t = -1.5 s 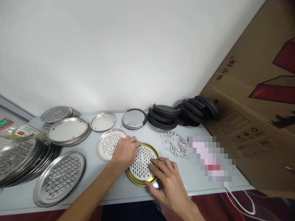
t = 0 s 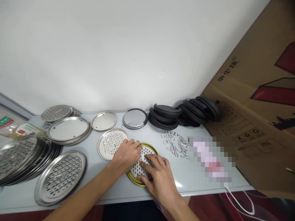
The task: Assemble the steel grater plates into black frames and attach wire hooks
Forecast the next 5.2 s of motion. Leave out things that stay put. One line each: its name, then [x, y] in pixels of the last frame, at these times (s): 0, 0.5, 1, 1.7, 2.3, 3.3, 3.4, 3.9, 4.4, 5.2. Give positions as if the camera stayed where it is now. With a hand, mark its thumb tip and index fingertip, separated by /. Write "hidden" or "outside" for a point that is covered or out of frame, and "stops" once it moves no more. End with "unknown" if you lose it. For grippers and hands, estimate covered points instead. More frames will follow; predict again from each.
left hand: [138, 151]/[140, 151] [138, 153]/[140, 151] [134, 143]/[137, 146] [132, 168]/[138, 151] [135, 174]/[141, 151] [134, 169]/[144, 147] [139, 169]/[147, 151] [158, 173]/[158, 169] [158, 172]/[160, 162] [157, 172]/[159, 163]
right hand: [142, 174]/[138, 164] [141, 175]/[138, 164] [143, 177]/[141, 165] [145, 178]/[145, 154] [144, 179]/[145, 156] [164, 162]/[161, 152] [165, 161]/[162, 154] [162, 171]/[158, 167] [162, 164]/[162, 157] [160, 163]/[153, 149]

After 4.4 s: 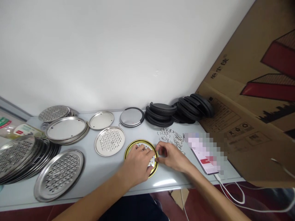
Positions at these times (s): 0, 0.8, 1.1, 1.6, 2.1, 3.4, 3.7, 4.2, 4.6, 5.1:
silver perforated grater plate: [110, 141] [110, 141] [110, 141] [110, 141] [108, 143] [136, 159] [135, 159] [135, 159] [137, 165] [140, 170]
left hand: [153, 167]/[155, 158] [153, 167]/[154, 158] [152, 166]/[154, 158] [153, 171]/[154, 159] [110, 156]/[112, 156] [124, 156]/[122, 151] [123, 155]/[123, 152] [124, 156]/[123, 152] [128, 162]/[124, 153] [131, 160]/[136, 153]
right hand: [158, 159]/[157, 153] [156, 159]/[149, 146] [155, 160]/[149, 145] [154, 161]/[150, 146] [152, 161]/[149, 148] [148, 156]/[149, 147] [146, 155]/[147, 149] [147, 155]/[148, 150] [148, 161]/[152, 156] [153, 159]/[146, 160]

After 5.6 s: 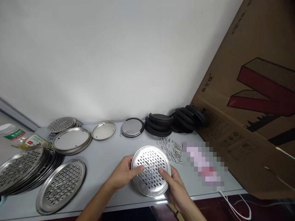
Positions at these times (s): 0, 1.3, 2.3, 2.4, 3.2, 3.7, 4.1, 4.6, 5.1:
silver perforated grater plate: [151, 171] [165, 166] [136, 172] [136, 172] [133, 177] [135, 176] [135, 175] [130, 179] hidden
round black plastic frame: [161, 117] [124, 169] [125, 177] [125, 178] [129, 181] [131, 179] [131, 178] [130, 176] [128, 174]
left hand: [146, 166]/[147, 160] [105, 183]/[116, 181] [121, 198]/[115, 162] [121, 198]/[116, 162] [125, 207]/[120, 162] [125, 200]/[120, 163] [123, 198]/[118, 163] [120, 180]/[120, 169] [109, 184]/[121, 177]
right hand: [162, 167]/[159, 160] [173, 162]/[174, 156] [142, 163]/[146, 151] [142, 164]/[147, 150] [132, 169]/[139, 155] [142, 177]/[145, 169] [142, 173]/[144, 161] [141, 173]/[142, 162] [146, 180]/[137, 173]

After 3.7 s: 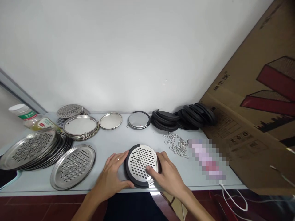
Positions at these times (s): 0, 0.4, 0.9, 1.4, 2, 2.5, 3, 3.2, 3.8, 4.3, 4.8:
round black plastic frame: [137, 167] [137, 166] [138, 164] [135, 162] [129, 152] [124, 147] stops
small metal hook clip: hidden hidden hidden hidden hidden hidden hidden hidden [165, 156] [148, 162] [152, 164]
small wire ring: hidden hidden hidden hidden hidden hidden hidden hidden [156, 154] [146, 162] [146, 161]
left hand: [133, 185]/[128, 152] [130, 183]/[126, 151] [130, 166]/[129, 157] [119, 169]/[131, 164] [124, 167]/[127, 148] [132, 164]/[135, 152] [166, 144]/[168, 143] [167, 144]/[167, 144] [152, 154]/[154, 156] [142, 164]/[147, 161] [143, 165]/[147, 163]
right hand: [150, 166]/[152, 159] [151, 162]/[152, 152] [153, 161]/[153, 151] [154, 169]/[146, 161] [155, 161]/[150, 150] [175, 154]/[172, 150] [173, 155]/[170, 156] [173, 154]/[170, 156] [168, 157]/[167, 160] [152, 161]/[150, 161] [155, 166]/[153, 162]

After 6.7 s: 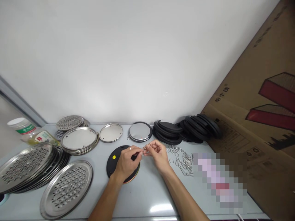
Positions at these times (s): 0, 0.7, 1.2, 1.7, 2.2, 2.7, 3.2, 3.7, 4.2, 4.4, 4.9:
small metal hook clip: [147, 149] [146, 151] [144, 150] [145, 150] [145, 151] [143, 149] [141, 153] [143, 148] [144, 149] stops
left hand: [140, 152]/[144, 153] [140, 152]/[142, 154] [140, 152]/[140, 154] [140, 153]/[141, 155] [140, 153]/[141, 157] [138, 147]/[142, 150] [139, 148]/[139, 150] [139, 147]/[138, 152] [140, 148]/[142, 150] [140, 148]/[141, 153] [139, 152]/[139, 151]
right hand: [146, 145]/[148, 148] [146, 146]/[148, 149] [145, 149]/[146, 150] [146, 148]/[146, 151] [145, 150]/[145, 153] [146, 151]/[142, 150] [142, 156]/[137, 155] [145, 150]/[140, 148] [145, 150]/[141, 150] [146, 150]/[141, 151] [142, 151]/[140, 151]

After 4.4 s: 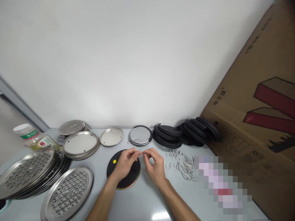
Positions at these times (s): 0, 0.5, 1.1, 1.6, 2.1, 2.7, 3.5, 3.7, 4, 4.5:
round black plastic frame: [124, 169] [124, 169] [124, 169] [129, 173] [137, 189] [137, 189] [138, 190] [140, 191] stops
small metal hook clip: [144, 154] [143, 155] [142, 159] [150, 170] [147, 178] [148, 166] [145, 164] stops
small wire ring: [141, 152] [140, 156] [140, 159] [149, 167] [144, 177] [145, 165] [141, 162] stops
left hand: [140, 152]/[142, 157] [139, 156]/[139, 155] [137, 160]/[140, 158] [125, 171]/[123, 156] [141, 175]/[142, 178] [144, 164]/[145, 168] [141, 186]/[140, 162] [141, 186]/[140, 163] [142, 187]/[141, 164] [143, 185]/[142, 163]
right hand: [146, 154]/[142, 155] [142, 156]/[140, 155] [140, 156]/[138, 159] [148, 162]/[148, 171] [150, 179]/[144, 179] [149, 166]/[145, 170] [147, 165]/[142, 170] [148, 167]/[143, 171] [150, 169]/[146, 175] [150, 169]/[146, 175]

